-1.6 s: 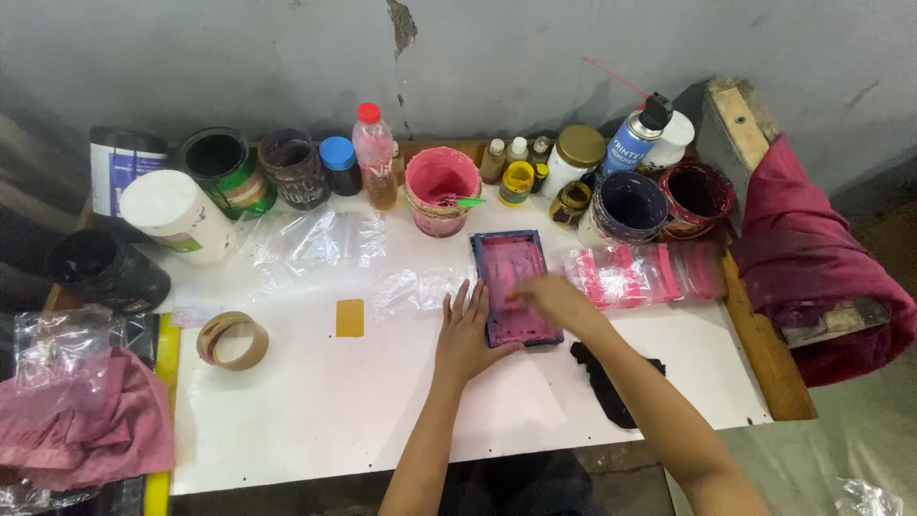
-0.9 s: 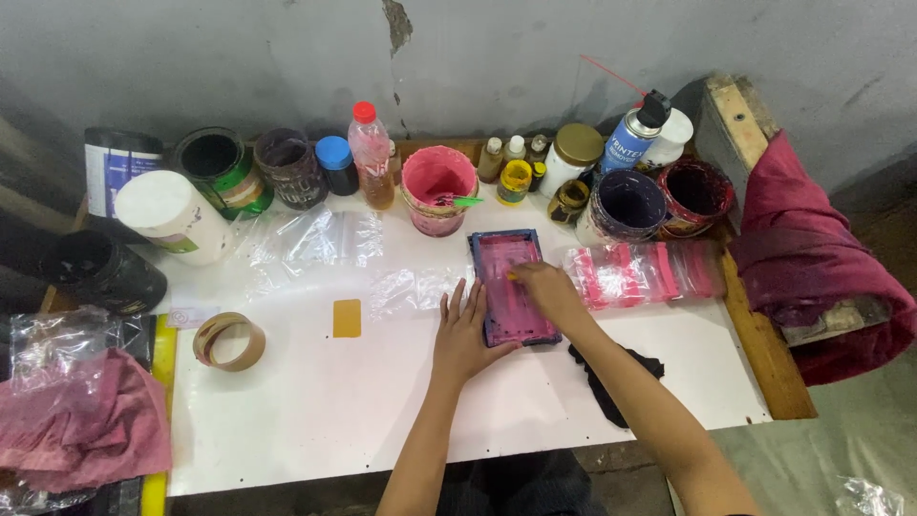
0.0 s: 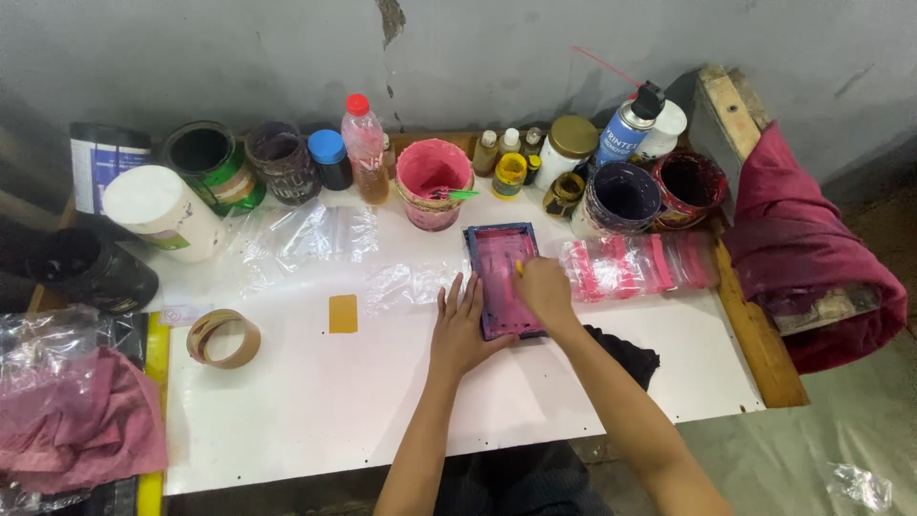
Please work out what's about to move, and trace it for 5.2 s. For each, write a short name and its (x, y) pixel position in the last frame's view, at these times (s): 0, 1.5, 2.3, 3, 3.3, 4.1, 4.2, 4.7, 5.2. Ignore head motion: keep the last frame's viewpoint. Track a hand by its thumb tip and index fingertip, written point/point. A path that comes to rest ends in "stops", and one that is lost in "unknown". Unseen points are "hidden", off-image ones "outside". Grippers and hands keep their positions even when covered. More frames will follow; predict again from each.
small yellow squeegee: (521, 269) (498, 237) (501, 282) (520, 287) (513, 245) (511, 275) (515, 289) (517, 274) (509, 248)
left hand: (519, 340)/(480, 281) (517, 341)/(481, 282) (518, 343)/(482, 282) (500, 306)/(477, 263) (479, 261)/(477, 237) stops
right hand: (513, 273)/(524, 281) (494, 240)/(493, 240) (503, 281)/(496, 280) (522, 294)/(516, 289) (509, 247)/(506, 242) (518, 277)/(506, 274) (522, 291)/(509, 287) (520, 280)/(512, 281) (507, 248)/(501, 249)

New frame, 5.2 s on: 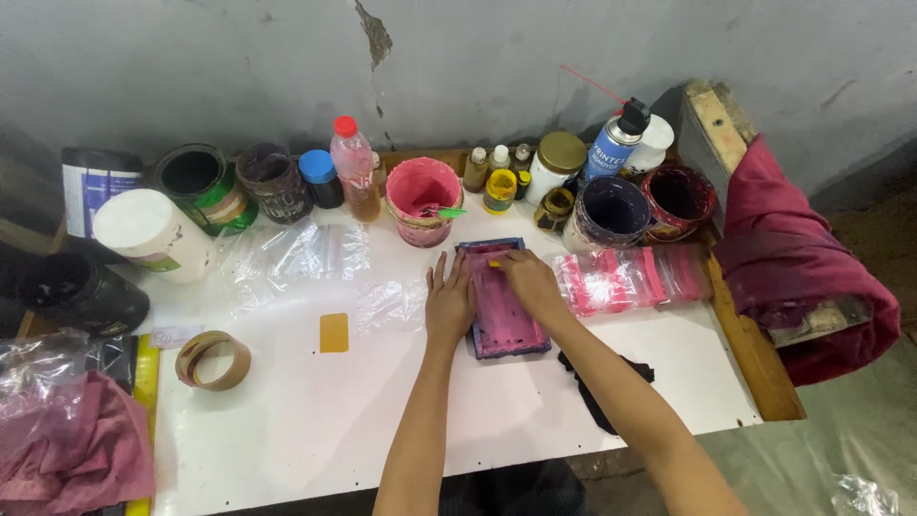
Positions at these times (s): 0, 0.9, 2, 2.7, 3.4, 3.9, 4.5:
small yellow squeegee: (500, 264) (517, 321) (500, 285) (492, 279) (495, 262) (488, 264) (503, 323)
right hand: (498, 264)/(492, 264) (513, 332)/(516, 329) (503, 293)/(505, 289) (493, 286)/(498, 286) (498, 267)/(499, 270) (490, 262)/(484, 261) (512, 326)/(501, 321)

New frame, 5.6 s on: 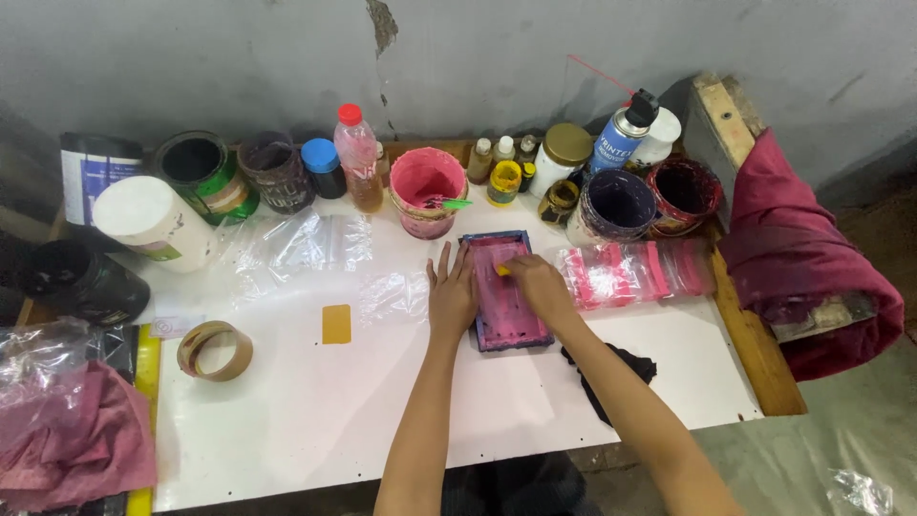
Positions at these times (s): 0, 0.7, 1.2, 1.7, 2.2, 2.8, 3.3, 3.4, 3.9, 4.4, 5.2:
small yellow squeegee: (507, 271) (520, 311) (489, 261) (504, 330) (485, 252) (497, 314) (506, 258) (499, 250) (510, 289) (517, 328) (514, 277)
right hand: (511, 270)/(500, 269) (523, 315)/(513, 314) (482, 260)/(478, 258) (512, 331)/(502, 331) (479, 251)/(476, 250) (495, 321)/(491, 312) (508, 258)/(496, 256) (503, 248)/(492, 247) (518, 288)/(502, 289) (521, 335)/(512, 328) (503, 284)/(514, 286)

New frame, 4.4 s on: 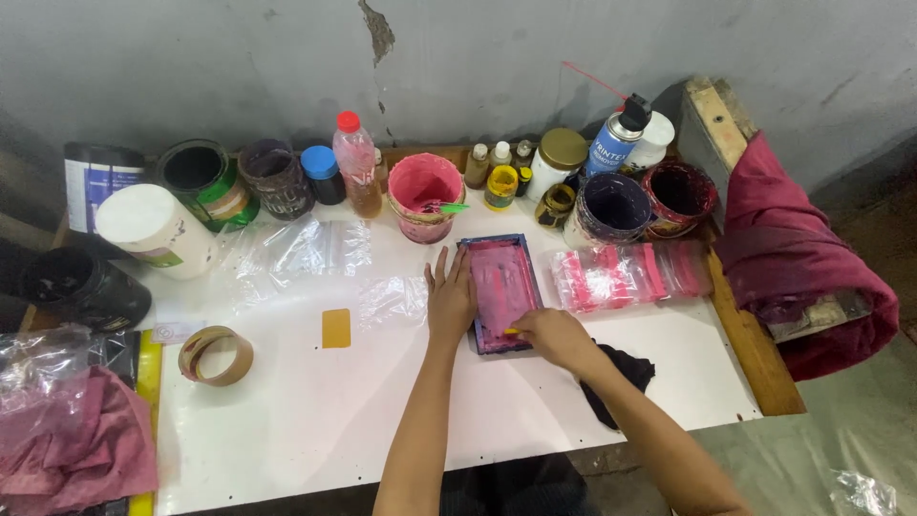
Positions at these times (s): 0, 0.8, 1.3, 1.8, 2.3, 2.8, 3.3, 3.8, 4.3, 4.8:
small yellow squeegee: (516, 331) (507, 282) (488, 261) (492, 292) (511, 337) (523, 340) (523, 329) stops
left hand: (469, 278)/(470, 251) (468, 278)/(469, 252) (467, 279)/(469, 251) (469, 279)/(470, 252) (469, 277)/(470, 252) (469, 274)/(467, 250) (453, 269)/(449, 268) (443, 305)/(426, 312) (442, 310)/(439, 299) (440, 311)/(437, 301)
right hand: (520, 337)/(511, 331) (502, 287)/(513, 289) (495, 262)/(489, 255) (500, 290)/(492, 287) (514, 335)/(509, 332) (515, 351)/(510, 338) (541, 310)/(544, 301) (538, 313)/(541, 310) stops

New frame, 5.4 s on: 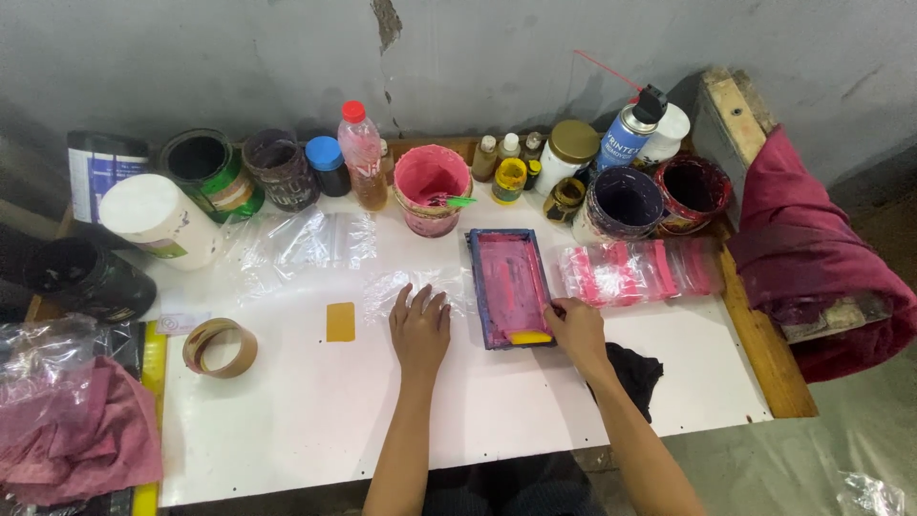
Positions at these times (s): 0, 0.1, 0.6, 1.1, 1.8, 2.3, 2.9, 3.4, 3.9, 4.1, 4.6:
small blue screen-printing frame with pink mesh: (512, 288) (513, 287) (517, 283) (548, 248) (464, 295) stops
small yellow squeegee: (530, 337) (530, 337) (530, 337) (530, 337) (530, 337) (530, 337) (530, 337) (530, 337) (461, 334) (452, 330) (444, 303)
left hand: (445, 307)/(442, 296) (445, 307)/(442, 297) (446, 307)/(442, 297) (443, 305)/(439, 297) (424, 297)/(423, 298) (436, 303)/(430, 292) (440, 304)/(431, 293) (446, 316)/(427, 285) (478, 362)/(434, 294) stops
right hand: (543, 310)/(549, 307) (546, 308)/(552, 306) (547, 309)/(551, 306) (572, 283)/(575, 282) (497, 318)/(502, 316) (499, 313)/(504, 310) (500, 315)/(506, 314) (501, 315)/(511, 308) (480, 347)/(476, 338) (480, 340)/(474, 335) (478, 309)/(477, 308)

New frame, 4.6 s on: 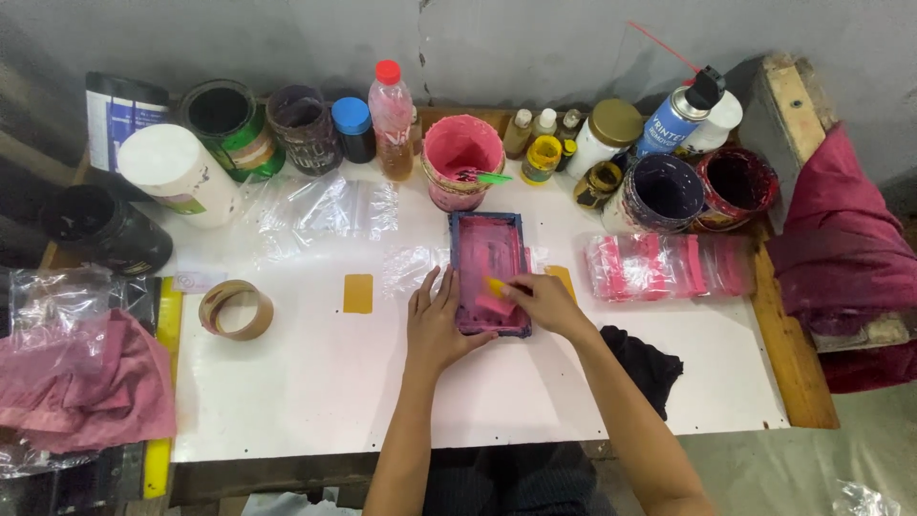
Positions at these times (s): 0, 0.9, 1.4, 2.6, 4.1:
small yellow squeegee: (499, 290) (491, 302) (488, 270) (489, 253) (488, 228)
right hand: (501, 292)/(499, 290) (503, 307)/(494, 302) (498, 279)/(489, 274) (491, 257)/(483, 250) (496, 227)/(490, 231)

